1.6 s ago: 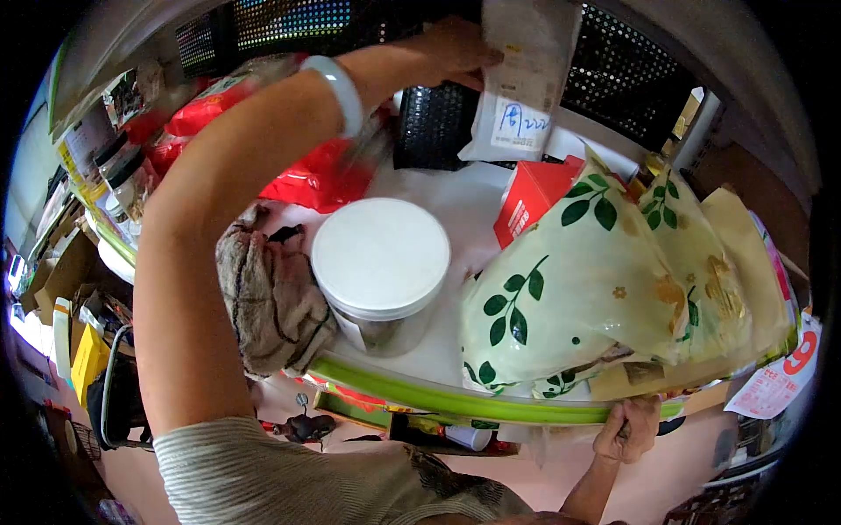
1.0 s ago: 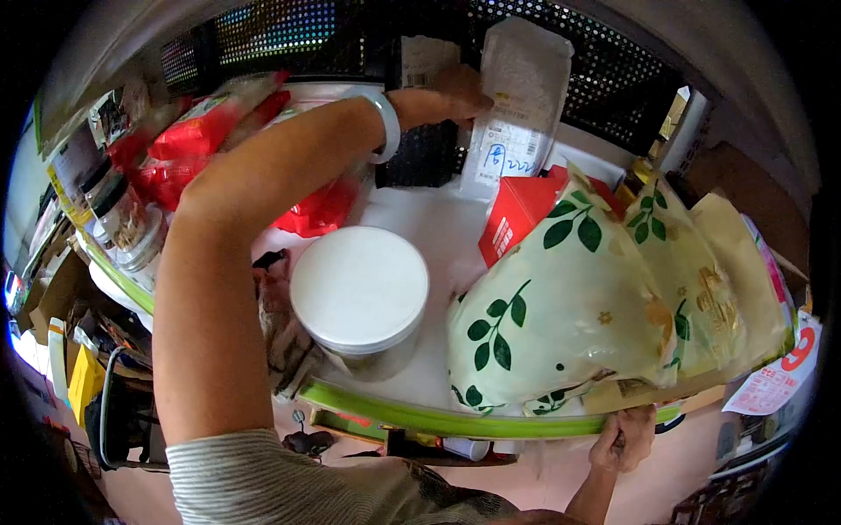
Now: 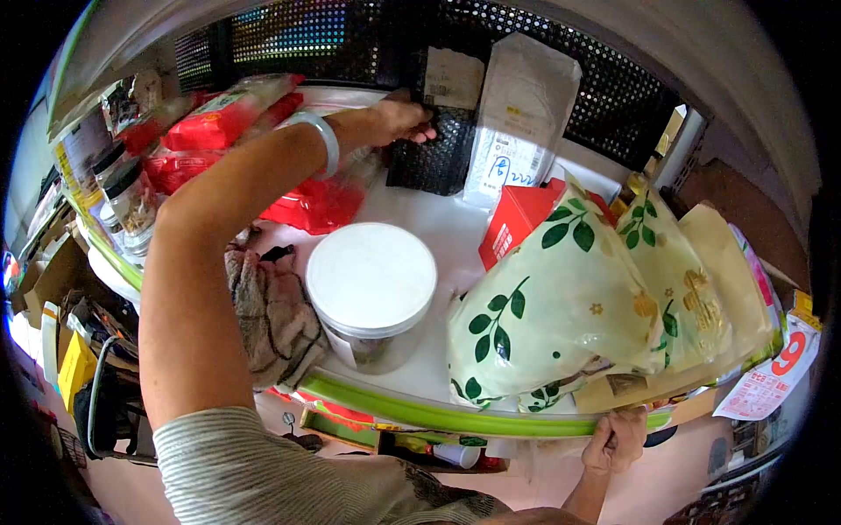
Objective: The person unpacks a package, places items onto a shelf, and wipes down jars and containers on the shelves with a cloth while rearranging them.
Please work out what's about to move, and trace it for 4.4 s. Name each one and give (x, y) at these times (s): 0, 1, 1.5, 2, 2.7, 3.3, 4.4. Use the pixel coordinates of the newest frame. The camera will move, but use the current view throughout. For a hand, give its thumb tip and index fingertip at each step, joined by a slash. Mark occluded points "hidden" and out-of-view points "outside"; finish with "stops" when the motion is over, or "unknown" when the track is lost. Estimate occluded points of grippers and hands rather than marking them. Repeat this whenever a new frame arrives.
red and white carton: (522, 219) (530, 222) (532, 213) (532, 211) (540, 175) (522, 142) (577, 188)
left hand: (437, 113)/(433, 111) (521, 257)/(550, 182) (495, 214)/(533, 177) (511, 224)/(544, 191) (542, 147)/(540, 107) (545, 121)/(515, 68) (593, 166)/(550, 141)

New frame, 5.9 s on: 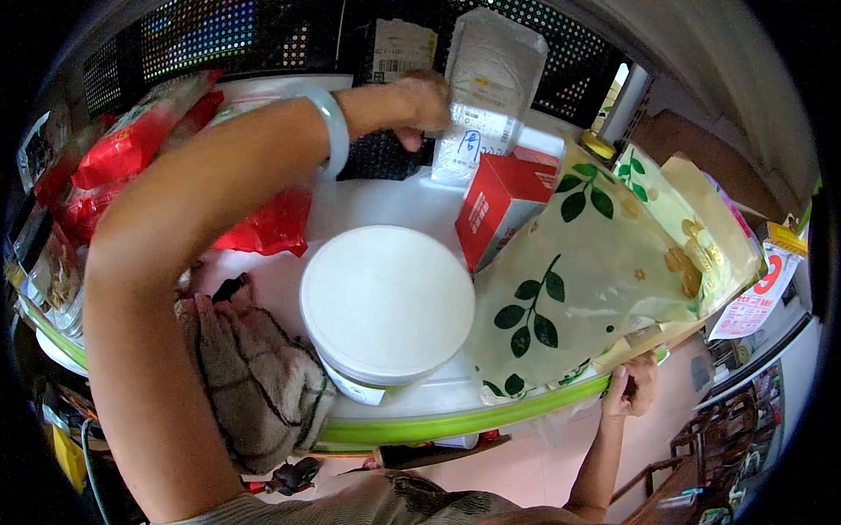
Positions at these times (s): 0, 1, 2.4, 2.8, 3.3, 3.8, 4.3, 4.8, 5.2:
black bubble mailer: (393, 105) (413, 106) (406, 107) (406, 107) (406, 107) hidden hidden hidden hidden
left hand: (443, 126)/(429, 131) (412, 155)/(375, 133) (546, 209)/(542, 163) (535, 204)/(555, 174) (504, 114)/(407, 123) (428, 371)/(385, 272) outside outside outside
right hand: (625, 366)/(626, 364) (623, 366)/(627, 364) (624, 364)/(629, 363) (624, 364)/(630, 365) (625, 364)/(631, 367) (634, 390)/(644, 394) (531, 449)/(531, 446) (454, 447)/(472, 415) (456, 445)/(467, 414)

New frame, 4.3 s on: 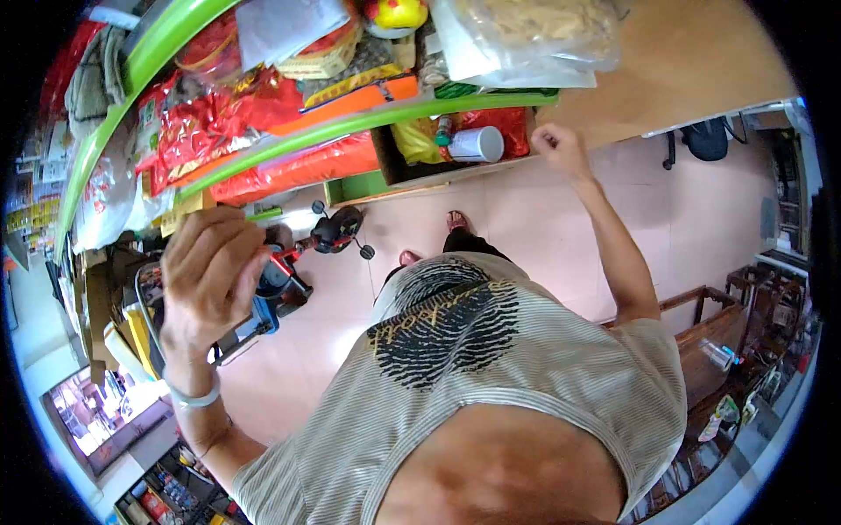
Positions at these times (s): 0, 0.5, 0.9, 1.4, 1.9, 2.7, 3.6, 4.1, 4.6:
white soy milk powder can: (476, 144) (476, 144) (470, 143) (489, 131) (360, 218) (204, 252) (200, 234) (193, 243) (201, 227)
left hand: (263, 253)/(251, 236) (292, 313)/(289, 312) (340, 270)/(334, 267) (371, 239)/(366, 232) (311, 229)/(320, 184) (210, 255)/(223, 260) (174, 267)/(205, 233) (176, 269)/(201, 238) (174, 267)/(214, 242)
right hand: (536, 139)/(537, 136) (472, 160)/(494, 123) (470, 155)/(485, 120) (492, 144)/(511, 104) (379, 185)/(390, 200) (173, 236)/(188, 200) (177, 197)/(201, 192) (170, 217)/(193, 181) (179, 192)/(200, 180)

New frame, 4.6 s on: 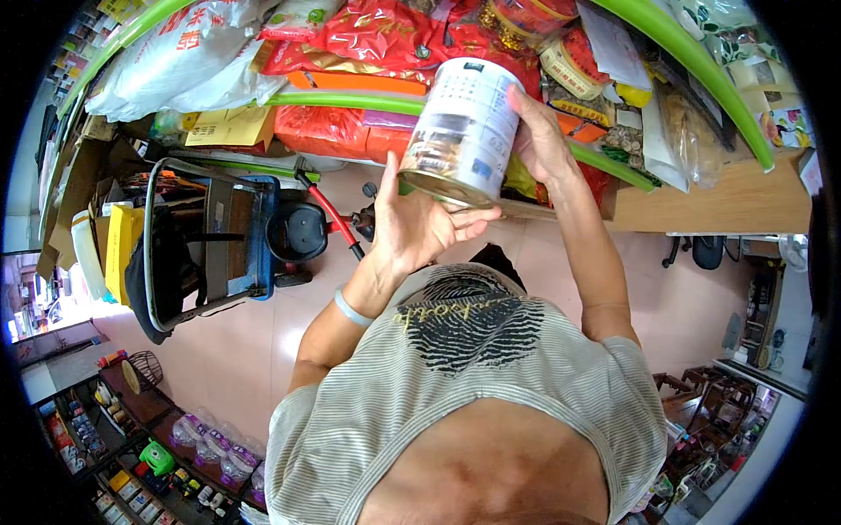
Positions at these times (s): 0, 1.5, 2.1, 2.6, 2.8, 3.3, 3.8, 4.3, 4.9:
white soy milk powder can: (461, 133) (400, 167) (391, 109) (393, 107) (393, 102) (396, 97) (436, 86) (447, 102) (459, 116)
left hand: (386, 151)/(472, 158) (330, 168)/(394, 150) (329, 204)/(385, 151) (337, 200)/(387, 170) (338, 190)/(387, 169) (345, 171)/(394, 155) (431, 184)/(387, 133) (444, 195)/(406, 154) (370, 168)/(441, 146)
right hand: (516, 86)/(486, 90) (403, 252)/(412, 130) (421, 179)/(425, 82) (431, 156)/(421, 86) (426, 135)/(417, 86) (433, 122)/(418, 82) (456, 156)/(490, 63) (504, 110)/(485, 66) (525, 104)/(475, 85)

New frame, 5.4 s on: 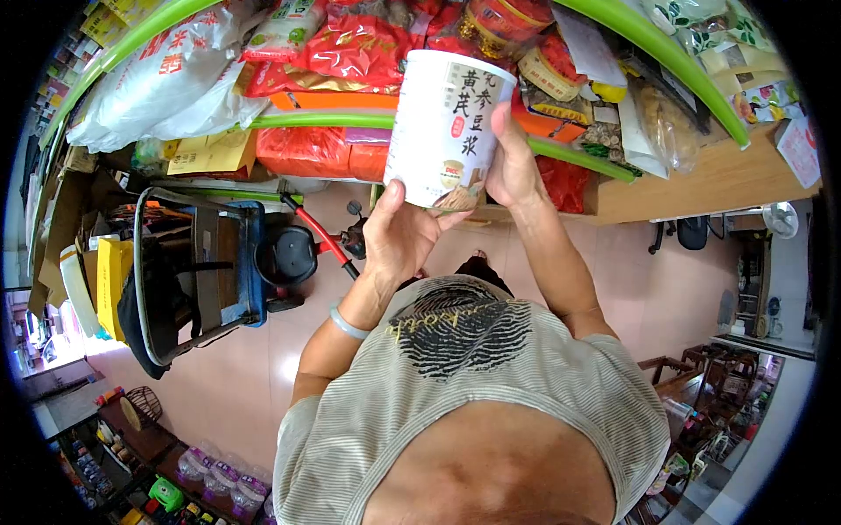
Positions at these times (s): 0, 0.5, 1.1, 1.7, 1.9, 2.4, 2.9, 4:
white soy milk powder can: (447, 133) (430, 123) (428, 120) (446, 122) (482, 131) (493, 147) (612, 152) (625, 144)
left hand: (391, 178)/(435, 148) (372, 162)/(423, 139) (414, 181)/(388, 146) (463, 199)/(375, 147) (426, 202)/(400, 145) (470, 213)/(462, 160) (599, 157)/(575, 59) unknown
right hand: (509, 103)/(456, 93) (500, 78)/(442, 77) (501, 76)/(446, 71) (489, 123)/(461, 109) (544, 132)/(483, 100) (553, 198)/(525, 104) (603, 220)/(600, 145) (614, 199)/(624, 139)

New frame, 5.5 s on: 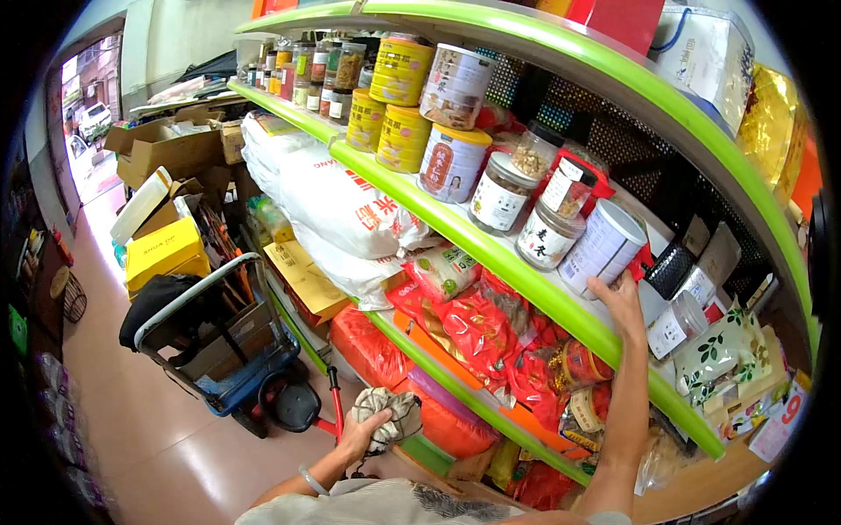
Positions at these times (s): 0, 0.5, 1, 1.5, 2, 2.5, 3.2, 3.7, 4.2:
white soy milk powder can: (602, 249) (600, 249) (600, 250) (601, 249) (602, 249) (602, 250) (604, 253) (626, 268) (651, 264)
beige checked cloth: (388, 416) (379, 423) (378, 425) (387, 430) (376, 419) (375, 424) (429, 418) (475, 425) (497, 425)
left hand: (387, 414)/(383, 398) (379, 419)/(375, 404) (375, 420)/(374, 407) (386, 432)/(386, 420) (356, 402)/(380, 386) (353, 407)/(378, 392) (406, 390)/(416, 398) (467, 396)/(465, 406) (509, 379)/(523, 349)
right hand: (591, 280)/(604, 261) (591, 281)/(603, 262) (590, 280)/(602, 264) (591, 281)/(602, 262) (591, 282)/(604, 264) (591, 280)/(605, 263) (588, 277)/(617, 265) (600, 272)/(667, 256) (652, 292)/(699, 258)

